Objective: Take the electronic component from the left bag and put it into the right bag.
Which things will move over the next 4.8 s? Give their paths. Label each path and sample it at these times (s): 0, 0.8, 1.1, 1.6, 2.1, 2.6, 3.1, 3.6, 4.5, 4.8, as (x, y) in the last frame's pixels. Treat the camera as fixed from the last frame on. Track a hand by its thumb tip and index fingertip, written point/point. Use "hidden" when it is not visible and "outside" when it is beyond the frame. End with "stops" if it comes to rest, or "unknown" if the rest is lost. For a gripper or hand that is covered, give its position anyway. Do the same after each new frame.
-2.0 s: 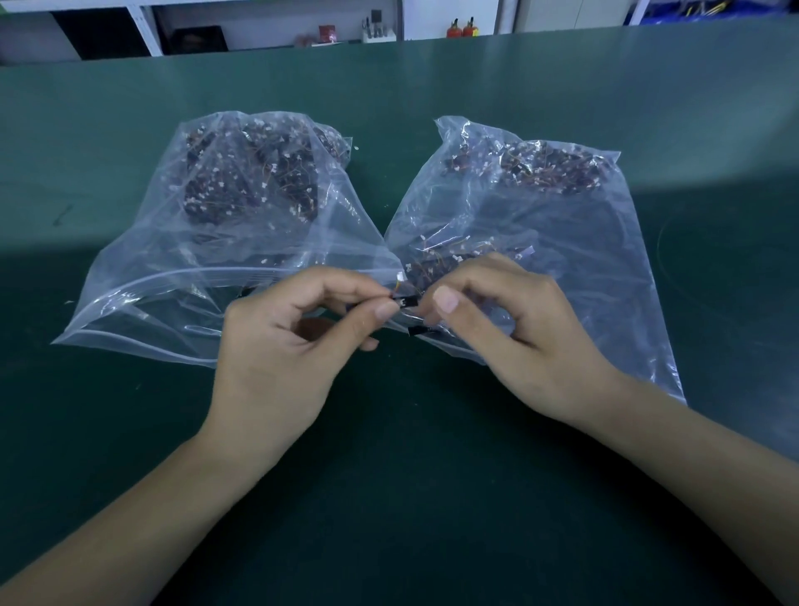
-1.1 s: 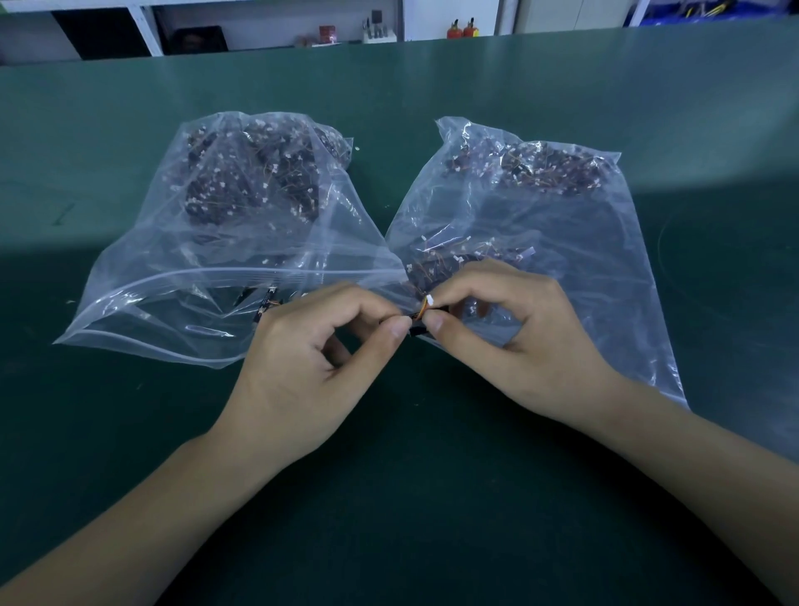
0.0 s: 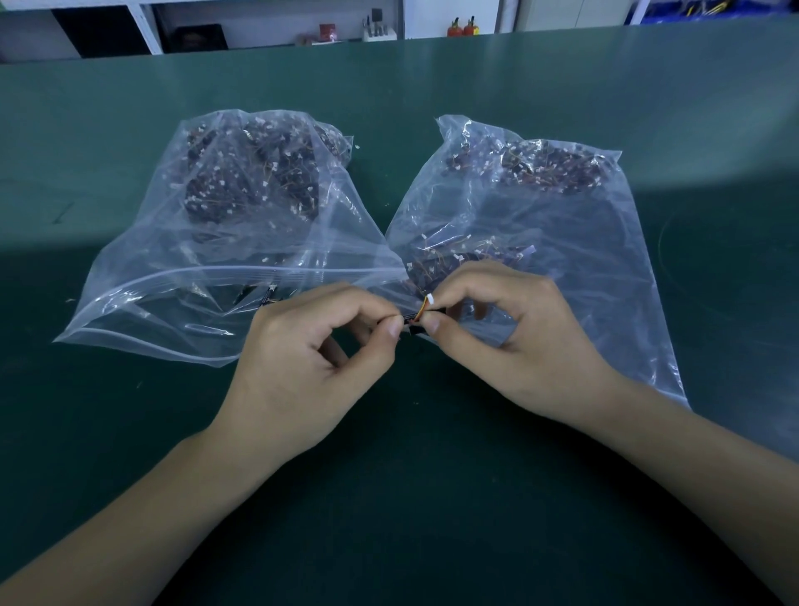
small black circuit board with wire: (413, 320) (412, 317) (413, 297) (430, 317) (432, 317) hidden hidden hidden hidden hidden
small black circuit board with wire: hidden hidden hidden hidden hidden (266, 284) (273, 321) (324, 339) (405, 326) (407, 333)
left hand: (389, 324)/(392, 335) (385, 320)/(391, 328) (375, 302)/(388, 285) (395, 315)/(412, 302) (425, 325)/(427, 304) (244, 272)/(229, 296) (274, 310)/(238, 328) (358, 324)/(323, 341) (379, 316)/(376, 340) (385, 330)/(378, 351)
right hand: (427, 319)/(426, 325) (424, 319)/(425, 322) (440, 336)/(413, 286) (464, 298)/(443, 283) (456, 311)/(437, 302) (424, 335)/(434, 305) (424, 335)/(431, 300) (431, 310)/(420, 290) (429, 320)/(431, 334) (427, 329)/(428, 340)

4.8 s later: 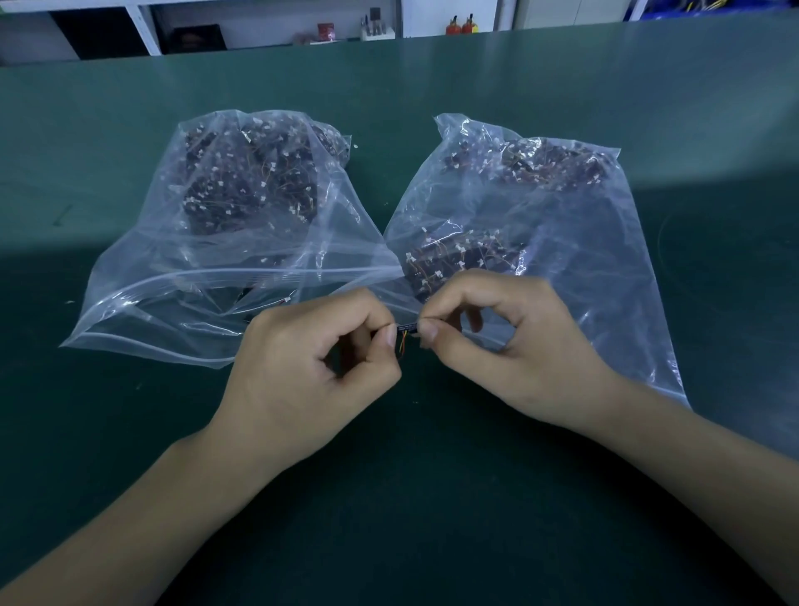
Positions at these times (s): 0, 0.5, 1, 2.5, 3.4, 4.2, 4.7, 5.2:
small black circuit board with wire: (406, 332) (405, 332) (407, 313) hidden (427, 316) hidden hidden hidden
left hand: (384, 330)/(377, 351) (383, 328)/(376, 352) (388, 308)/(391, 310) (403, 311)/(403, 314) (408, 312)/(407, 313) (303, 313)/(260, 320) (286, 305)/(263, 322) (379, 300)/(372, 309)
right hand: (426, 328)/(427, 339) (425, 326)/(427, 339) (431, 317)/(430, 326) (455, 304)/(438, 288) (459, 320)/(437, 298) (445, 330)/(436, 310) (441, 337)/(428, 308) (413, 339)/(410, 282)

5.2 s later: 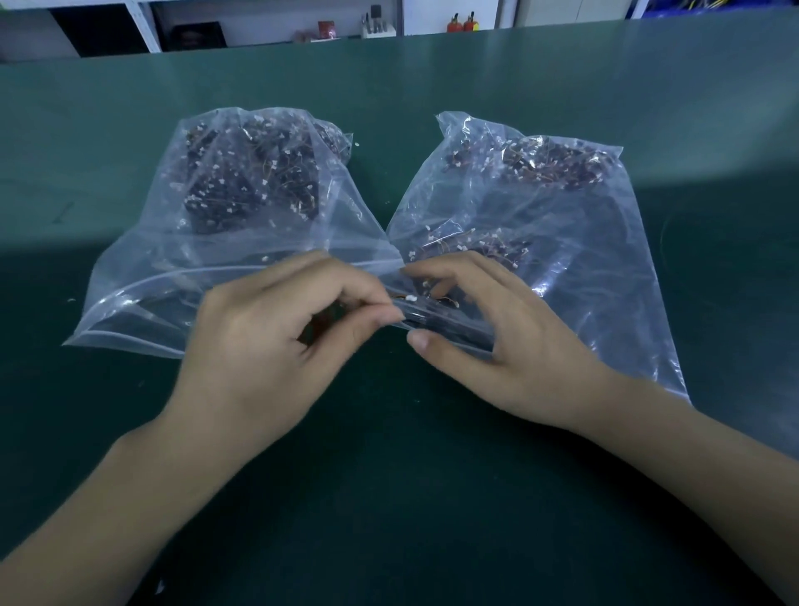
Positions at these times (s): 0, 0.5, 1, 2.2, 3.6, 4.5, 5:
small black circuit board with wire: (397, 300) (408, 294) (412, 305) (410, 319) (434, 323) (420, 314) (420, 314)
left hand: (381, 298)/(373, 308) (383, 293)/(382, 283) (394, 310)/(401, 332) (394, 318)/(401, 342) (404, 317)/(411, 311) (262, 257)/(239, 291) unknown
right hand: (415, 338)/(412, 280) (433, 304)/(434, 321) (436, 303)/(435, 320) (428, 324)/(430, 340) (462, 295)/(453, 280) (452, 312)/(445, 308) (450, 313)/(443, 313)

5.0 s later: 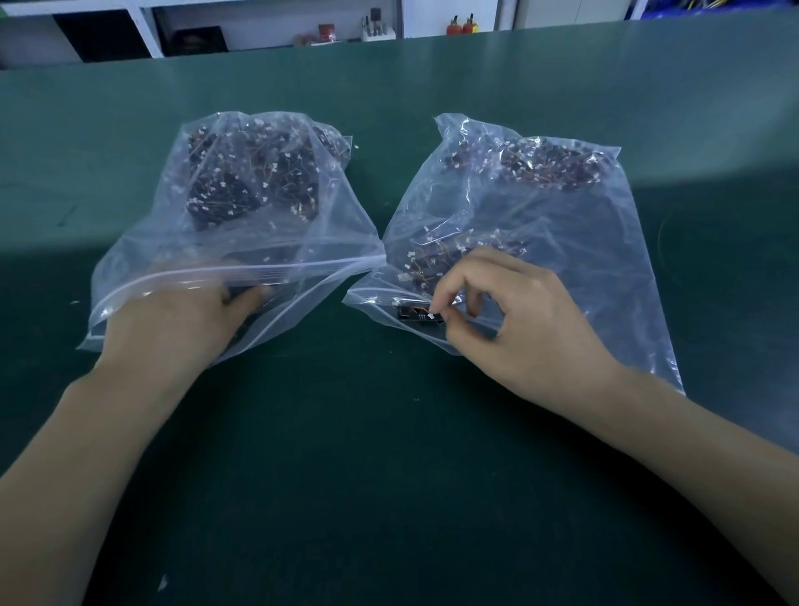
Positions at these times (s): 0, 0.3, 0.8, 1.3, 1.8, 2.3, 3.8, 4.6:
small black circuit board with wire: hidden hidden hidden (417, 328) (412, 310) (411, 314) (414, 306) (426, 308)
right hand: (448, 313)/(441, 313) (448, 316)/(438, 314) (437, 324)/(435, 309) (423, 317)/(424, 318) (427, 314)/(426, 312) (426, 318)/(422, 323) (420, 318)/(425, 314) (467, 280)/(455, 278)

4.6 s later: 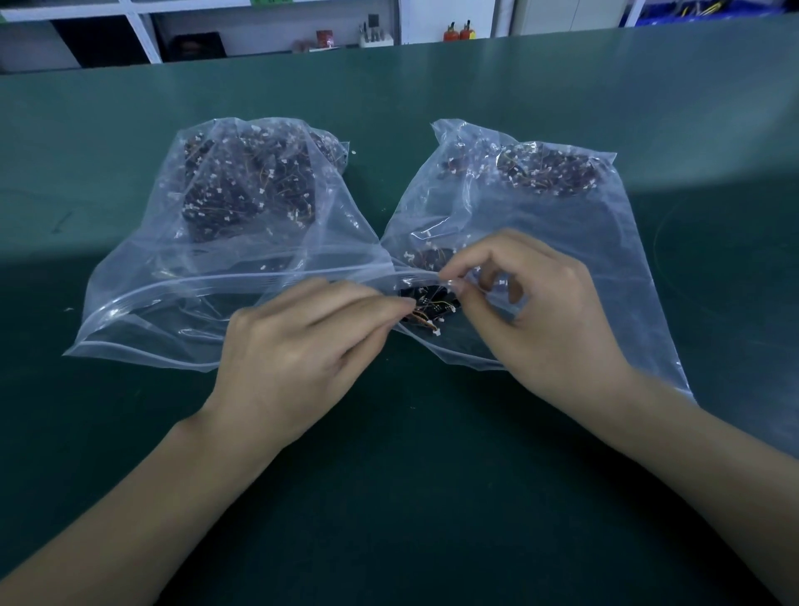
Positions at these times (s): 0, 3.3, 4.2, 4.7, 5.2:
left hand: (377, 301)/(395, 297) (380, 309)/(377, 266) (389, 320)/(383, 312) (389, 325)/(383, 321) (388, 330)/(382, 324)
right hand: (463, 287)/(451, 285) (425, 310)/(433, 331) (422, 316)/(436, 316) stops

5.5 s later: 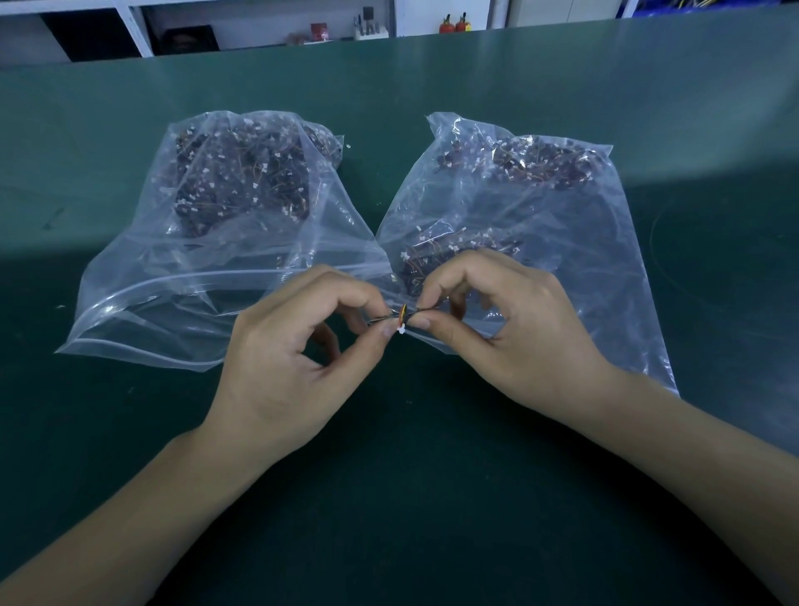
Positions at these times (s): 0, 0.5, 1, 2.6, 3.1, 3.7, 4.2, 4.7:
small black circuit board with wire: hidden hidden hidden hidden (289, 274) (392, 352) (399, 311) (404, 300)
left hand: (383, 322)/(377, 319) (354, 298)/(363, 301) (378, 299)/(374, 308) unknown
right hand: (415, 313)/(431, 309) (437, 334)/(419, 296) (449, 311)/(434, 292) (412, 329)/(396, 305) (423, 306)/(421, 319) (404, 331)/(412, 341) (416, 309)/(417, 323) (422, 301)/(418, 317)

